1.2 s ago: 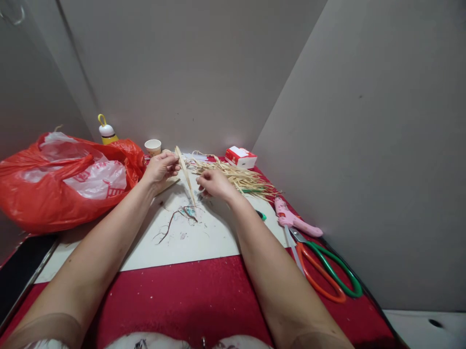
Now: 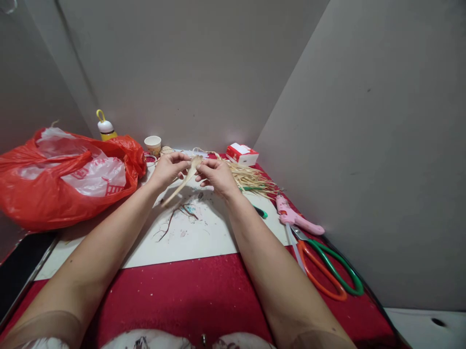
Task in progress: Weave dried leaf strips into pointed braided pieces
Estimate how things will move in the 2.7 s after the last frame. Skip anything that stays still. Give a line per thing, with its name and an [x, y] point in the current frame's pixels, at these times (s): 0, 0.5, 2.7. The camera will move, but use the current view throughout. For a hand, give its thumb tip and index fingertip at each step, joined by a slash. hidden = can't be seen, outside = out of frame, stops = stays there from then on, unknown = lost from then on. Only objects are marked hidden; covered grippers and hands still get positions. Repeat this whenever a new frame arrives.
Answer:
pale dried leaf strip: [182, 185] [183, 189] [192, 176]
left hand: [193, 165]/[190, 164] [195, 170]/[192, 170] [179, 159]/[175, 161]
right hand: [192, 165]/[199, 170] [192, 167]/[198, 171] [246, 159]/[246, 155]

